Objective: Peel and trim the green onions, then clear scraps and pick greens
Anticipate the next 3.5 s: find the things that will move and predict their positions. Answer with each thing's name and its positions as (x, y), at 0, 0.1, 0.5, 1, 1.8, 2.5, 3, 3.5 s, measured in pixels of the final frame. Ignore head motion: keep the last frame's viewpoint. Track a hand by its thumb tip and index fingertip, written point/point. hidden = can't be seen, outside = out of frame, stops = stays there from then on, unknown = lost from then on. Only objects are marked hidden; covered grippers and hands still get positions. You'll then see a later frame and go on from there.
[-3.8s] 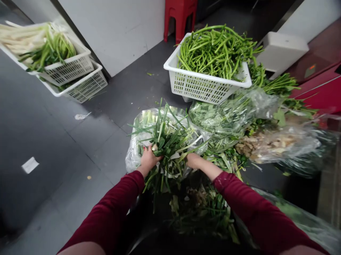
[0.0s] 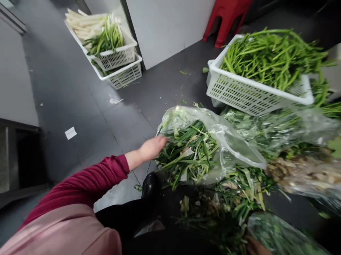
clear plastic bag of vegetable scraps: (200, 145) (200, 145) (202, 158) (192, 142) (185, 131) stops
pile of green onion trimmings: (229, 205) (229, 205) (229, 205) (229, 205) (218, 192) (220, 211) (215, 207) (215, 211)
left hand: (160, 147)/(165, 143) (173, 155)/(180, 152) (244, 158)/(255, 148) unknown

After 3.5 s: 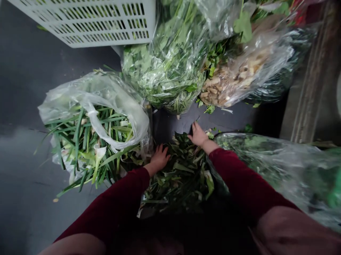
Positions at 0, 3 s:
pile of green onion trimmings: (178, 174) (116, 176)
right hand: (189, 135)/(194, 123) (103, 166)/(113, 155)

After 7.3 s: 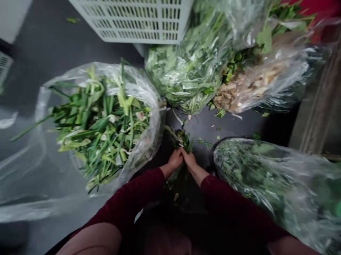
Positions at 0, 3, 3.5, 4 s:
handful of small vegetable scraps: (182, 142) (174, 146) (171, 146) (189, 154)
right hand: (181, 148)/(180, 149) (183, 160)/(174, 157) (168, 148)/(163, 140) (199, 158)/(202, 138)

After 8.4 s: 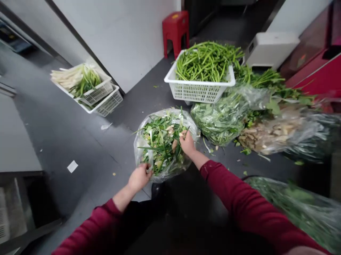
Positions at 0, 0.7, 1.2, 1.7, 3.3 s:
clear plastic bag of vegetable scraps: (165, 144) (160, 141) (159, 146) (166, 150) (183, 182)
clear bag of dark leafy greens: (296, 209) (296, 209) (296, 209) (296, 209) outside
left hand: (151, 170)/(150, 167) (112, 174)/(114, 174) (124, 164)/(124, 163) (115, 177)/(123, 168) (139, 198)/(143, 187)
right hand: (182, 137)/(182, 133) (157, 164)/(153, 158) (185, 129)/(185, 126) (222, 122)/(216, 121) outside

